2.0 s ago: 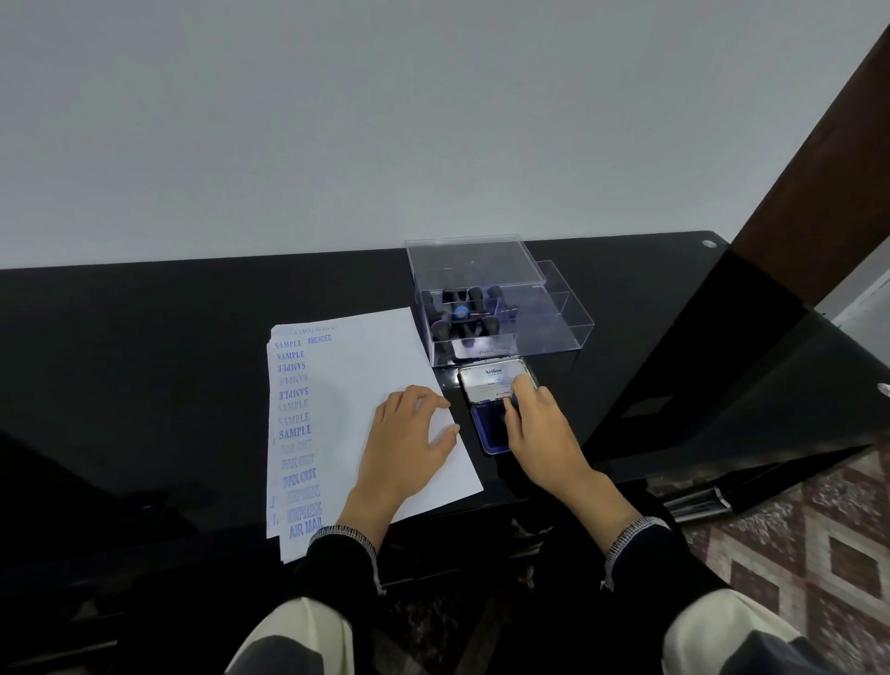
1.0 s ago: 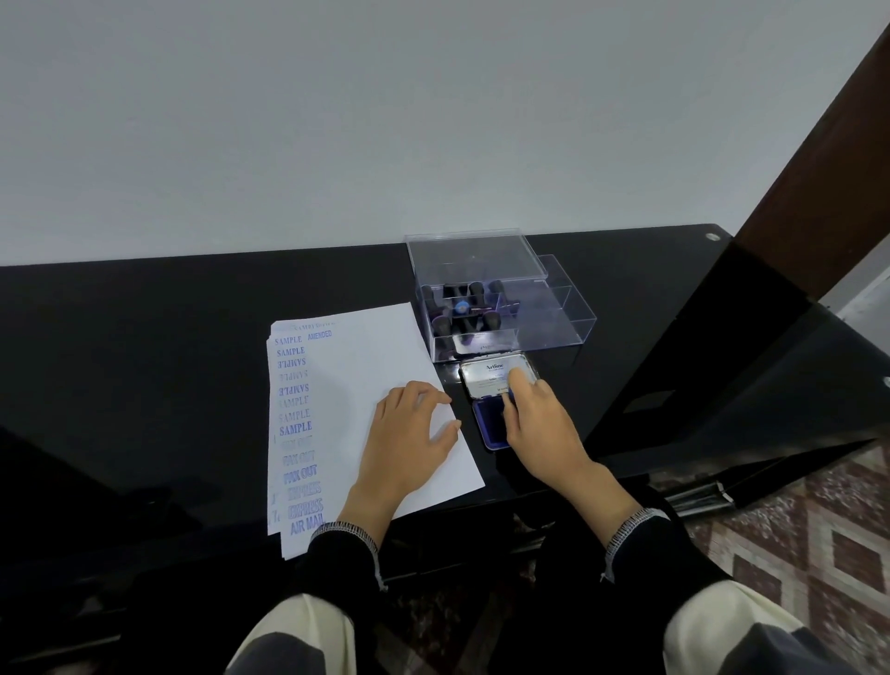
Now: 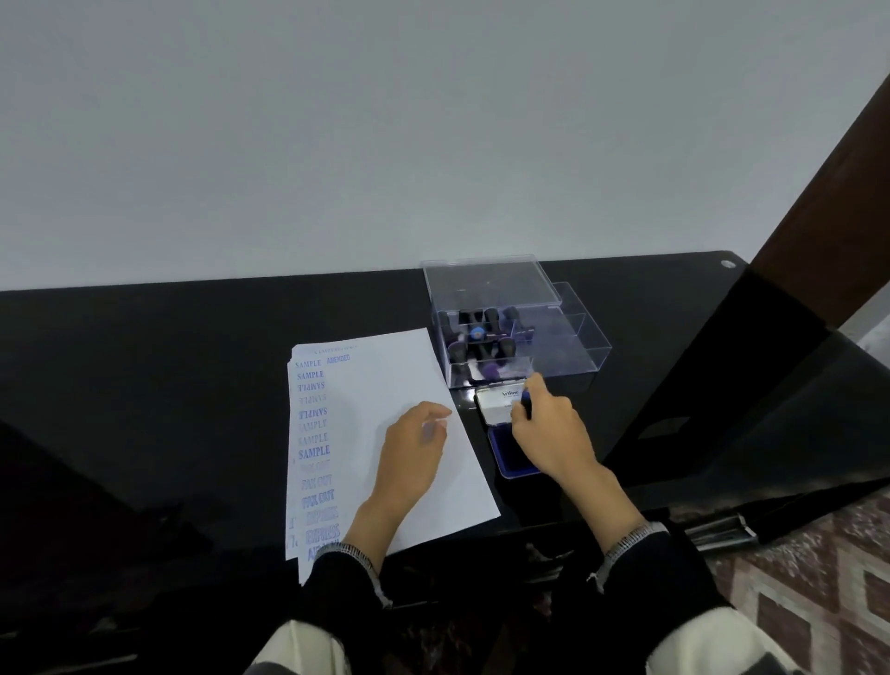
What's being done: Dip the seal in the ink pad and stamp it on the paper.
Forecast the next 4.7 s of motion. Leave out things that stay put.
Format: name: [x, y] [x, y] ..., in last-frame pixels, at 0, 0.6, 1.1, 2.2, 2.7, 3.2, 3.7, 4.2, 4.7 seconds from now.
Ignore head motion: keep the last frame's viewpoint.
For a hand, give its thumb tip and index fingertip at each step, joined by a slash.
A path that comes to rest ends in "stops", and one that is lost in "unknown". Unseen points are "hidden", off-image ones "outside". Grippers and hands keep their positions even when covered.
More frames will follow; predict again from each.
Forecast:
black rubber stamp with blue cap: [526, 404] [390, 382] [345, 345] [333, 354] [332, 357] [329, 353] [330, 357] [329, 350] [329, 349]
left hand: [439, 421]/[451, 412] [290, 400]/[297, 385] [303, 395]/[302, 374] stops
right hand: [517, 400]/[522, 400] [398, 372]/[392, 377] [339, 331]/[347, 337] [322, 348]/[335, 341] [321, 352]/[334, 348] [317, 345]/[329, 339] [317, 356]/[329, 348] [314, 351]/[327, 341] [314, 347]/[326, 339]

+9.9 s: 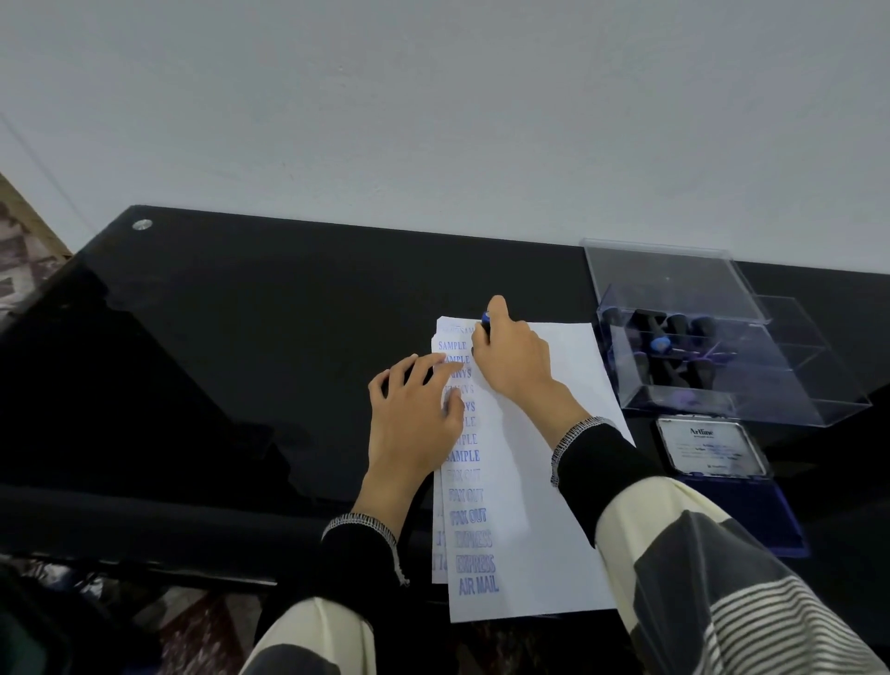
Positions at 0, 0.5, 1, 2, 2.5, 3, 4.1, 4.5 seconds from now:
black rubber stamp with blue cap: [484, 326] [562, 336] [564, 349] [789, 368] [830, 341] [759, 325] [728, 332] [736, 336]
left hand: [451, 390]/[451, 361] [450, 389]/[449, 359] [449, 385]/[445, 359] [610, 404]/[609, 379] [636, 421]/[618, 384] stops
right hand: [476, 322]/[487, 315] [569, 320]/[571, 337] [572, 332]/[573, 348] [791, 365]/[782, 356] [839, 338]/[840, 339] [770, 325]/[781, 321] [763, 326]/[777, 311] [713, 326]/[735, 312]

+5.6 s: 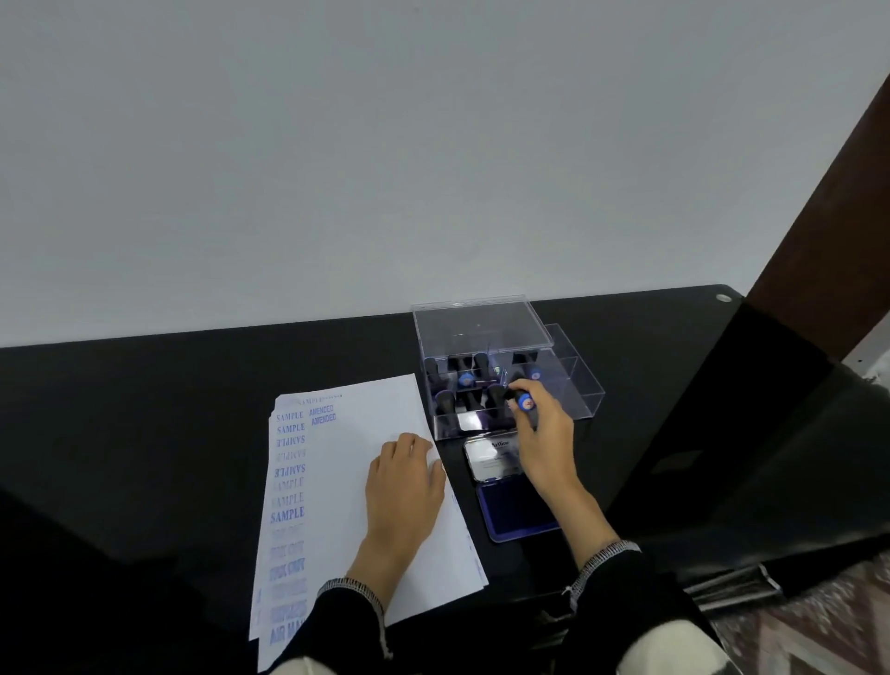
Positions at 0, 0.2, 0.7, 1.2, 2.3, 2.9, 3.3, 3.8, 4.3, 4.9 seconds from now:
black rubber stamp with blue cap: [521, 399] [523, 399] [547, 463] [518, 475] [518, 482] [513, 472] [510, 468] [515, 467] [515, 474] [484, 436]
left hand: [436, 450]/[430, 432] [448, 469]/[447, 448] [502, 545]/[481, 464] [502, 539]/[484, 466] [498, 537]/[481, 466] [498, 534]/[481, 464] [497, 535]/[480, 465] [498, 535]/[480, 465] [498, 536]/[482, 465] [371, 453]/[386, 453]
right hand: [513, 405]/[505, 388] [515, 404]/[510, 388] [547, 442]/[551, 462] [515, 468]/[520, 476] [519, 481]/[518, 486] [513, 466]/[516, 475] [510, 460]/[514, 468] [512, 460]/[514, 467] [514, 465]/[515, 466] [491, 428]/[482, 433]

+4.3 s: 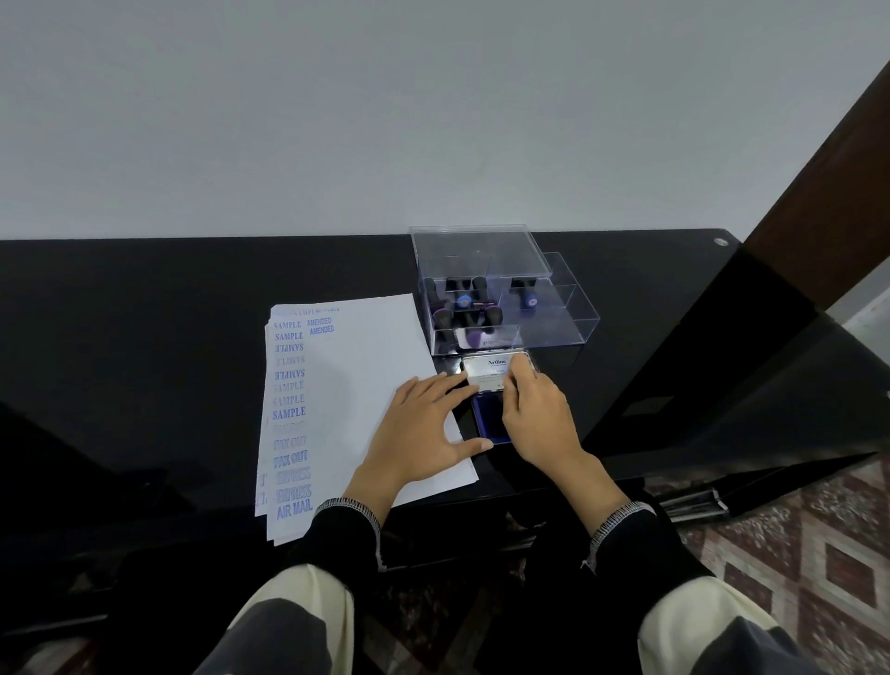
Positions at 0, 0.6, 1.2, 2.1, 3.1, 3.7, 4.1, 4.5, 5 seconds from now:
black rubber stamp with blue cap: [509, 387] [483, 347] [404, 358] [319, 321] [315, 329] [315, 326] [316, 324] [314, 331] [366, 296]
left hand: [491, 437]/[477, 378] [372, 357]/[387, 358] [293, 383]/[291, 354] stops
right hand: [510, 378]/[509, 379] [491, 340]/[482, 343] [414, 351]/[407, 355] [310, 311]/[319, 309] [304, 326]/[313, 311] [307, 321]/[314, 311] [307, 318]/[314, 309] [306, 332]/[315, 308] [378, 282]/[370, 293]

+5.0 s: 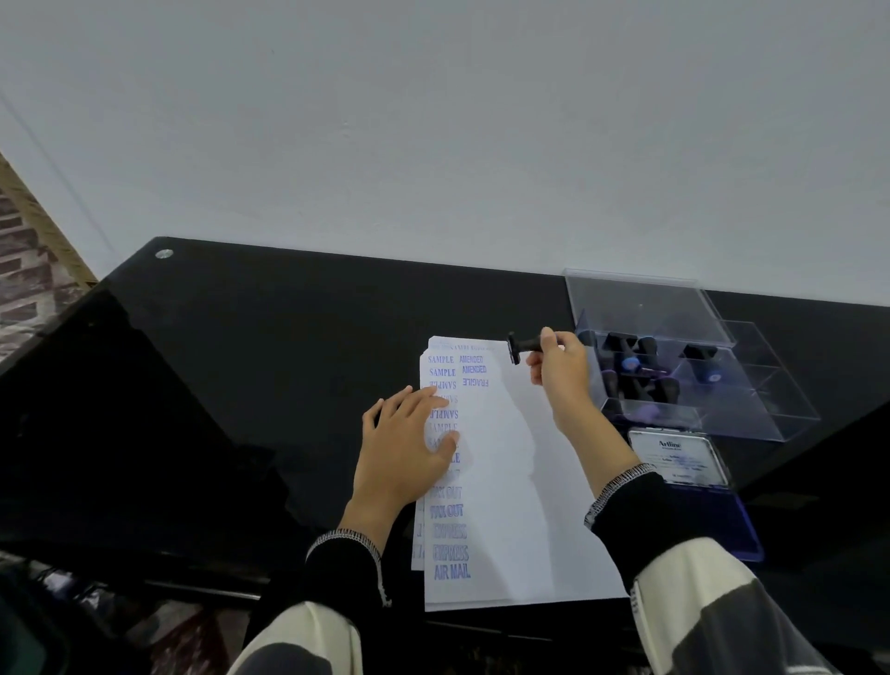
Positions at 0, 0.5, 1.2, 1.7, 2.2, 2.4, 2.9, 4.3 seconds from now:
black rubber stamp with blue cap: [530, 345] [529, 366] [615, 375] [743, 485] [728, 496] [725, 496] [722, 503] [716, 492]
left hand: [453, 426]/[446, 395] [454, 427]/[445, 396] [477, 429]/[491, 418] [641, 499]/[635, 475] [649, 513]/[649, 472] [647, 513]/[648, 471] [653, 521]/[650, 476] [689, 555]/[647, 458]
right hand: [546, 332]/[535, 342] [549, 352]/[537, 362] [631, 364]/[621, 365] [740, 470]/[737, 481] [721, 486]/[721, 493] [721, 487]/[719, 491] [714, 502]/[722, 512] [706, 500]/[720, 499]

